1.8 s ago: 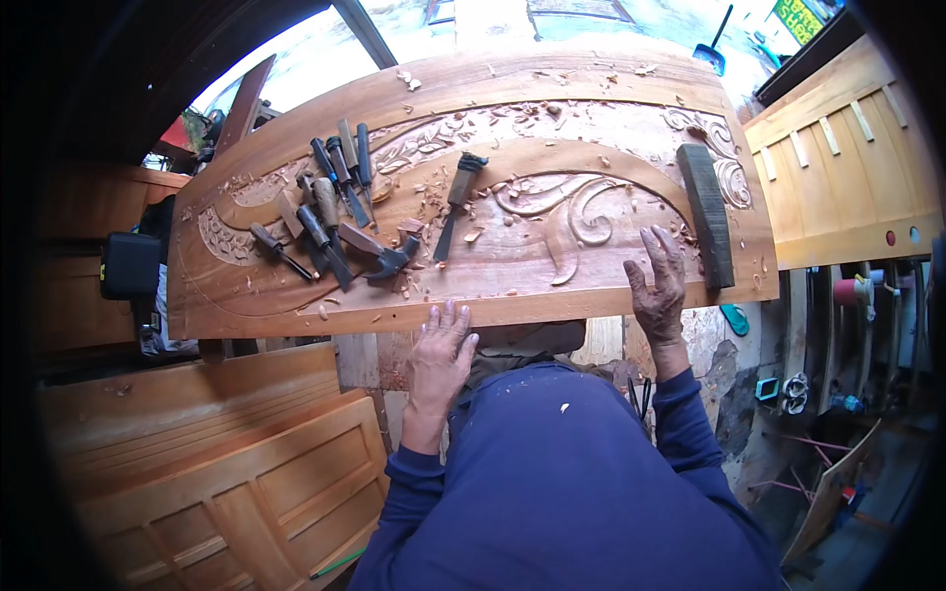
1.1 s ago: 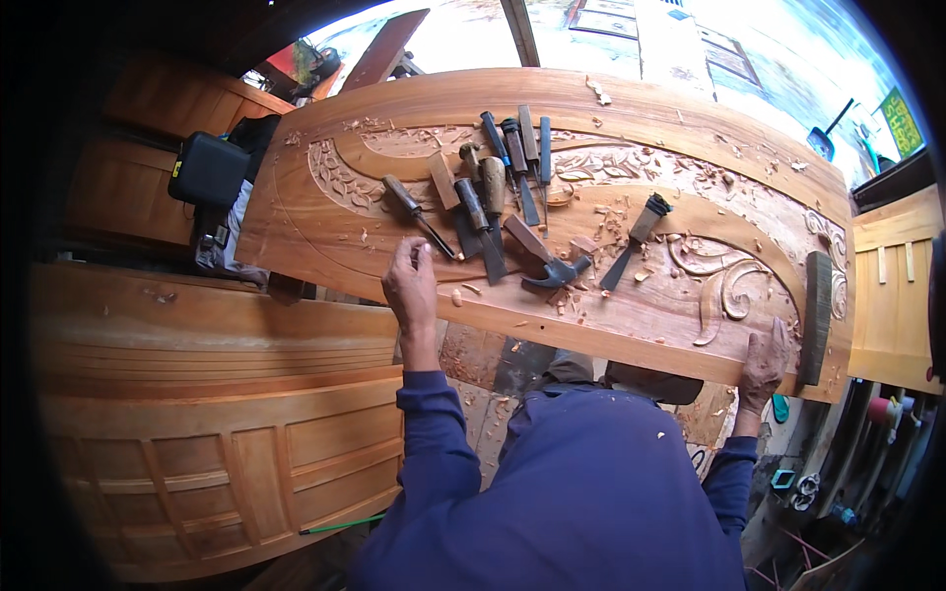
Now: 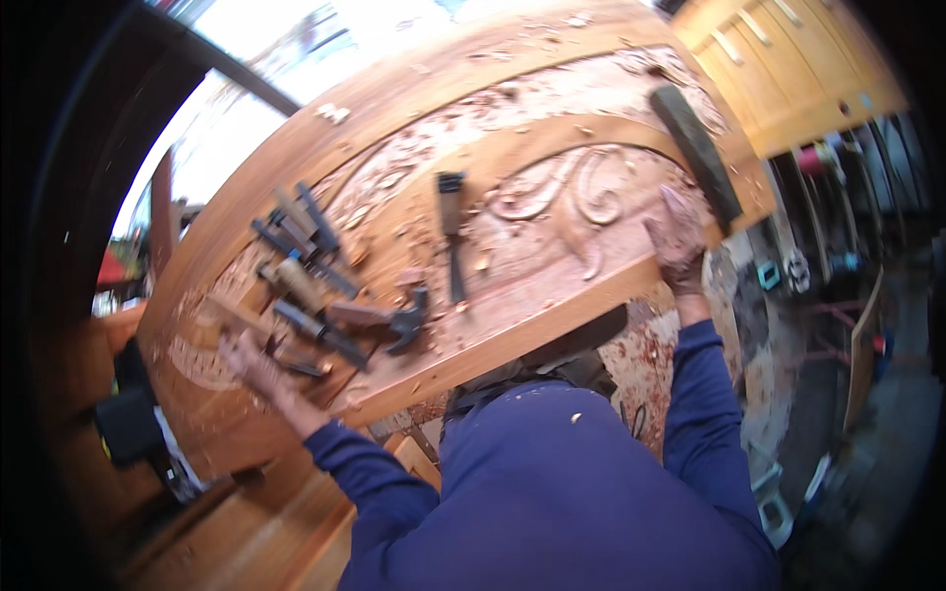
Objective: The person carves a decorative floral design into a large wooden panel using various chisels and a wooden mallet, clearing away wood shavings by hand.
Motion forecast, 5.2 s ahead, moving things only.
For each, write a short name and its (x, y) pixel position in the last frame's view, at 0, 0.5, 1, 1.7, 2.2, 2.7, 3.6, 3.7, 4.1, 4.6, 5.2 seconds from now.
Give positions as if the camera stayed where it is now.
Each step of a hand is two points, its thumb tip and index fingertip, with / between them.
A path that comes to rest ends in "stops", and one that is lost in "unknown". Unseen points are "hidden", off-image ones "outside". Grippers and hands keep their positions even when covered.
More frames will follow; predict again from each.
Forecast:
wide flat chisel with rectangular wooden handle: (257, 331) (578, 340) (597, 340) (608, 324) (612, 316) (619, 313) (629, 297) (627, 298) (631, 290) (632, 291) (625, 281)
left hand: (240, 330)/(223, 325) (598, 360)/(649, 337) (609, 355)/(605, 342) (616, 339)/(611, 330) (620, 331)/(615, 325) (626, 319)/(621, 313) (634, 295)/(631, 295) (630, 295)/(626, 295) (630, 283)/(628, 286) (637, 311)/(636, 286) (628, 285)/(627, 278)
right hand: (649, 219)/(665, 190) (622, 366)/(586, 345) (599, 365)/(586, 352) (610, 352)/(594, 346) (614, 347)/(602, 333) (622, 344)/(609, 329) (634, 322)/(621, 306) (628, 327)/(614, 309) (634, 314)/(620, 302) (640, 314)/(621, 305) (631, 310)/(613, 306)

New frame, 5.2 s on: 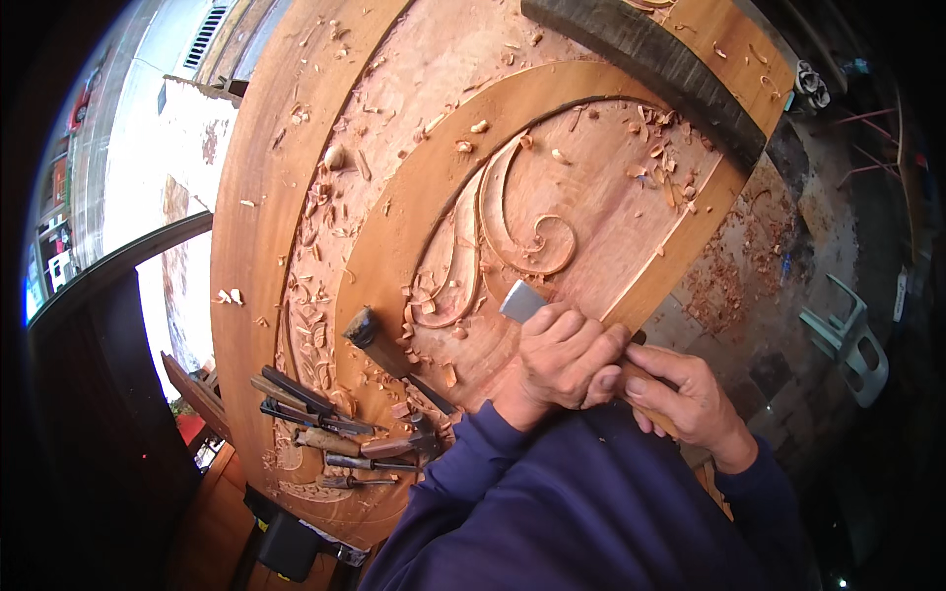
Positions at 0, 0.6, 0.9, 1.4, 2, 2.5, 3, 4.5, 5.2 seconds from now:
wide flat chisel with rectangular wooden handle: (606, 363) (607, 353) (639, 364) (627, 382) (611, 370) (408, 453) (346, 443) (361, 356) (364, 368)
dark wooden block mallet: (658, 66) (658, 66) (658, 66) (658, 66) (658, 66) (658, 66) (658, 66) (658, 66) (625, 49)
left hand: (615, 354)/(615, 324) (621, 350)/(621, 315) (646, 387)/(654, 327) (604, 402)/(605, 344) (614, 350)/(623, 331) (417, 498)/(429, 399) (354, 457)/(339, 438) (366, 340)/(350, 360) (396, 471)/(387, 469)
right hand: (629, 379)/(609, 366) (635, 369)/(614, 346) (673, 387)/(652, 352) (652, 402)/(634, 361) (628, 381)/(611, 359) (452, 505)/(433, 425) outside (812, 257)/(802, 172) (691, 112)/(669, 38)

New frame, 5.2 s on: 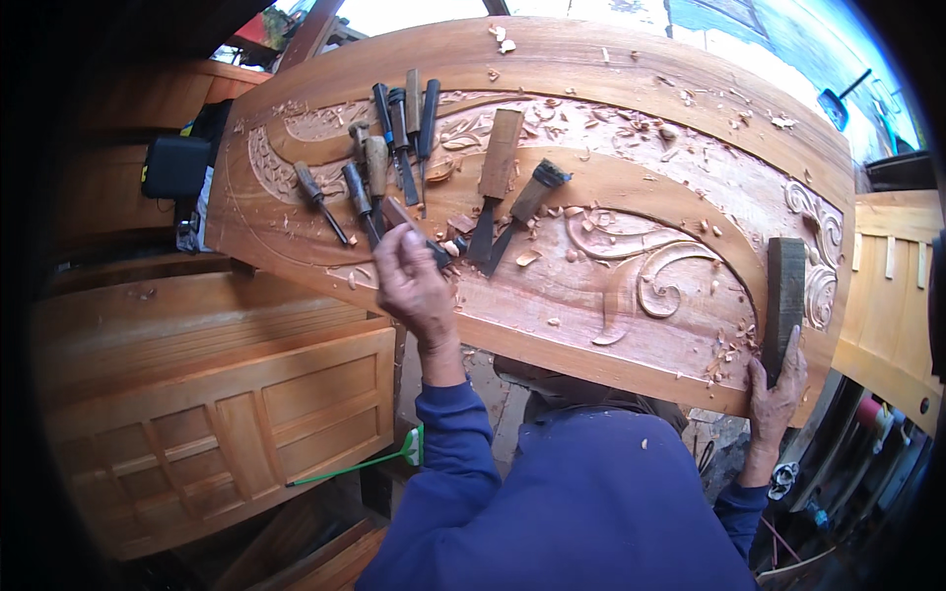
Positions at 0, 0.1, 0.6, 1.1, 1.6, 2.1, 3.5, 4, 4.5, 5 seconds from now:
dark wooden block mallet: (783, 306) (783, 305) (787, 299) (784, 301) (787, 298) (784, 298) (847, 351) (812, 351) (877, 392) (874, 363)
chisel with round pale wooden handle: (377, 177) (377, 177) (377, 177) (377, 177) (366, 152) (659, 304) (727, 307) (731, 276) (724, 291) (725, 289)
left hand: (411, 236)/(405, 226) (493, 222)/(486, 201) (553, 208)/(529, 177) (355, 216)/(354, 210) (381, 141)/(359, 148) (673, 289)/(705, 274) (753, 368)/(750, 307) (756, 329)/(753, 261) (747, 347)/(744, 279) (751, 341)/(744, 276)
right hand: (757, 363)/(798, 331) (764, 362)/(804, 329) (769, 353)/(807, 321) (769, 353)/(803, 323) (768, 353)/(811, 321) (763, 353)/(806, 321) (790, 407)/(841, 379) (766, 390)/(813, 363) (813, 378)/(855, 362) (805, 374)/(849, 354)

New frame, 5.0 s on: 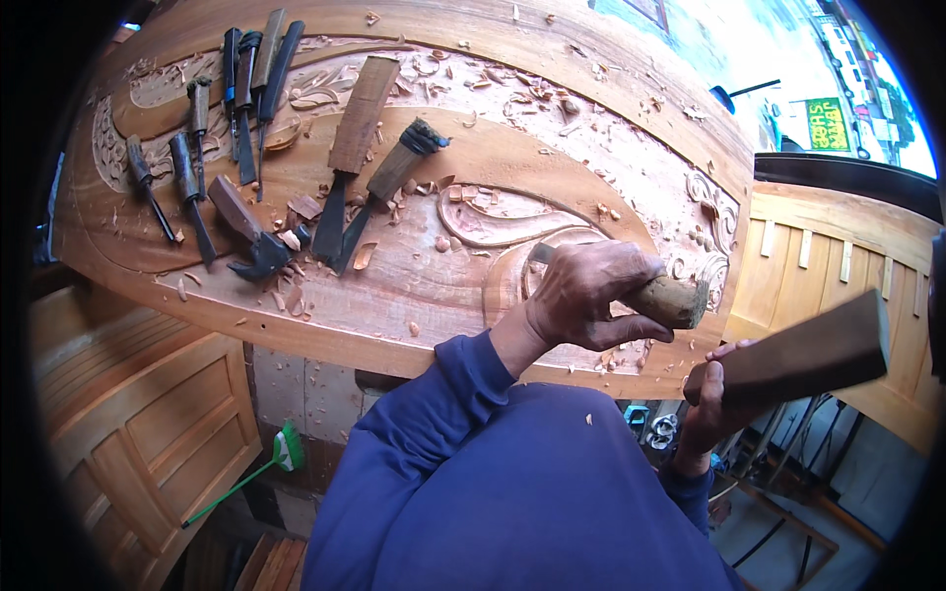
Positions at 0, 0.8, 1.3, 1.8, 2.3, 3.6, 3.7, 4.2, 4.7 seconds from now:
dark wooden block mallet: (791, 359) (728, 309) (776, 312) (799, 287) (621, 124) (655, 114) (661, 110) (696, 71) (656, 21)
chisel with round pale wooden handle: (628, 285) (621, 305) (485, 187) (500, 183) (517, 184) (522, 174) (512, 189) (484, 172) (496, 182)
left hand: (664, 344)/(655, 275) (655, 364)/(648, 297) (403, 156)/(480, 139) (439, 157)/(501, 145) (551, 159)/(522, 148) (545, 145)/(535, 154) (520, 139)/(512, 159) (518, 145)/(498, 144) (539, 156)/(516, 161)
right hand: (712, 365)/(758, 346) (667, 363)/(726, 334) (687, 351)/(742, 318) (701, 338)/(754, 290) (685, 185)/(666, 93) (712, 190)/(713, 110) (713, 194)/(717, 113) (724, 207)/(788, 80) (691, 162)/(724, 65)

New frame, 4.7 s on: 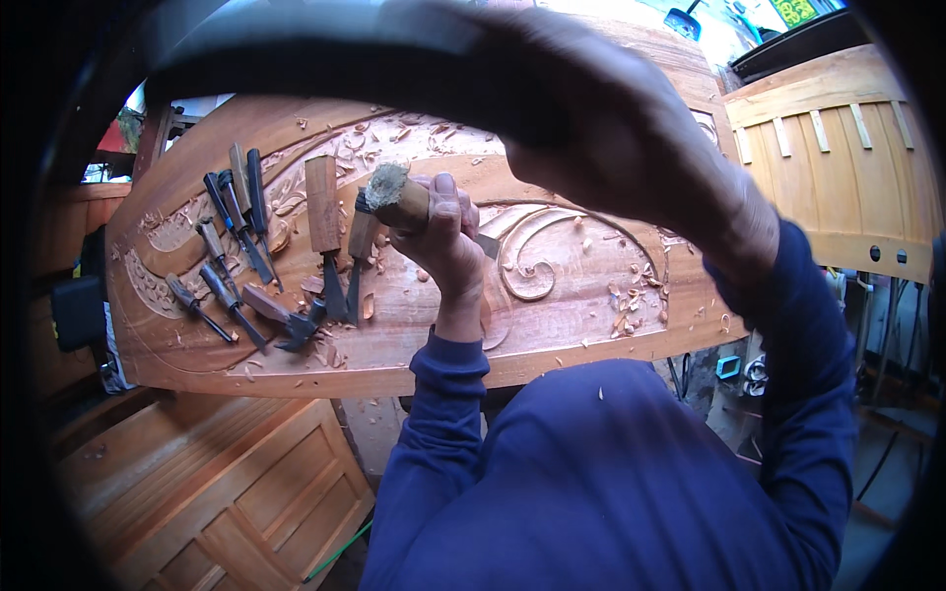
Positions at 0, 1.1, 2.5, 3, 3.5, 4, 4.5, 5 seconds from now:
dark wooden block mallet: (370, 62) (362, 112) (367, 180) (341, 152) (393, 175) (349, 151) (400, 192) (667, 221)
chisel with round pale wooden handle: (424, 214) (408, 229) (408, 250) (405, 244) (411, 242) (412, 253) (436, 305) (395, 359)
left hand: (444, 178)/(431, 190) (393, 192)/(415, 213) (401, 211)/(414, 225) (394, 212)/(408, 223) (419, 204)/(435, 226) (404, 217)/(414, 229) (396, 298)/(425, 292) (421, 342)/(394, 327)
right hand: (523, 119)/(423, 47) (483, 124)/(363, 36) (439, 152)/(327, 162) (466, 133)/(330, 96) (484, 160)/(381, 137) (488, 151)/(343, 95) (517, 183)/(416, 163) (667, 281)/(691, 220)

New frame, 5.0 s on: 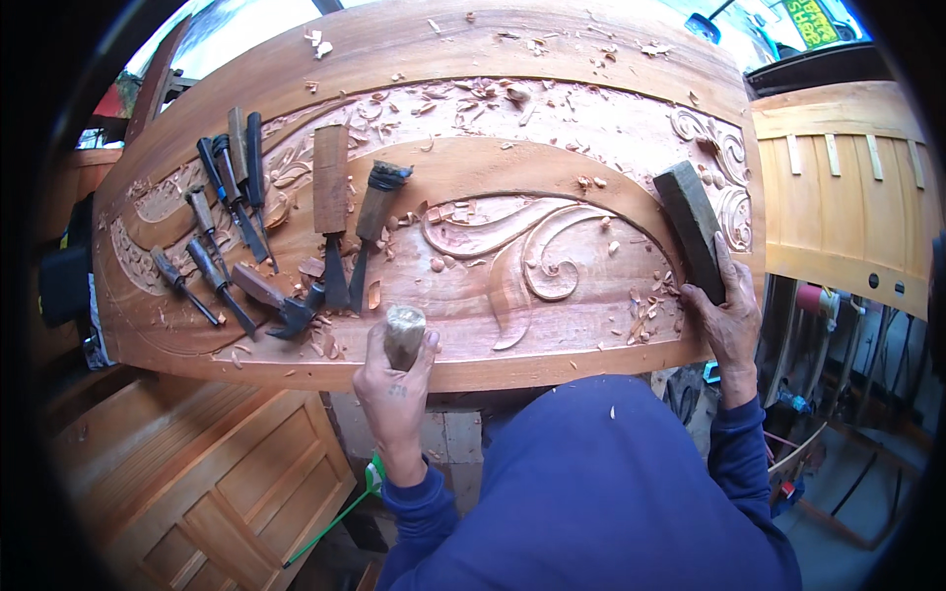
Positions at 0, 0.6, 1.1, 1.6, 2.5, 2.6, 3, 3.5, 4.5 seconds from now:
dark wooden block mallet: (695, 230) (697, 237) (704, 258) stops
chisel with round pale wooden handle: (401, 352) (398, 381) (183, 250) (186, 264) stops
flat chisel with dark brown handle: (235, 197) (235, 197) (235, 197) (235, 197) (251, 206) (398, 331) (487, 399) (475, 386) (521, 402)
left hand: (430, 335)/(401, 317) (414, 383)/(386, 343) (184, 226)/(164, 231) (213, 178)/(202, 167) (248, 218)/(254, 187) (413, 357)/(427, 312) (498, 453)/(533, 441) (509, 418)/(480, 408) (534, 420)/(525, 408)
right hand: (687, 291)/(719, 233) (668, 308)/(715, 273) (613, 339)/(653, 309) (607, 334)/(646, 306) (613, 437)/(630, 383) (605, 456)/(591, 391) (475, 447)/(483, 416) (452, 433)/(461, 415) (486, 441)/(521, 411)

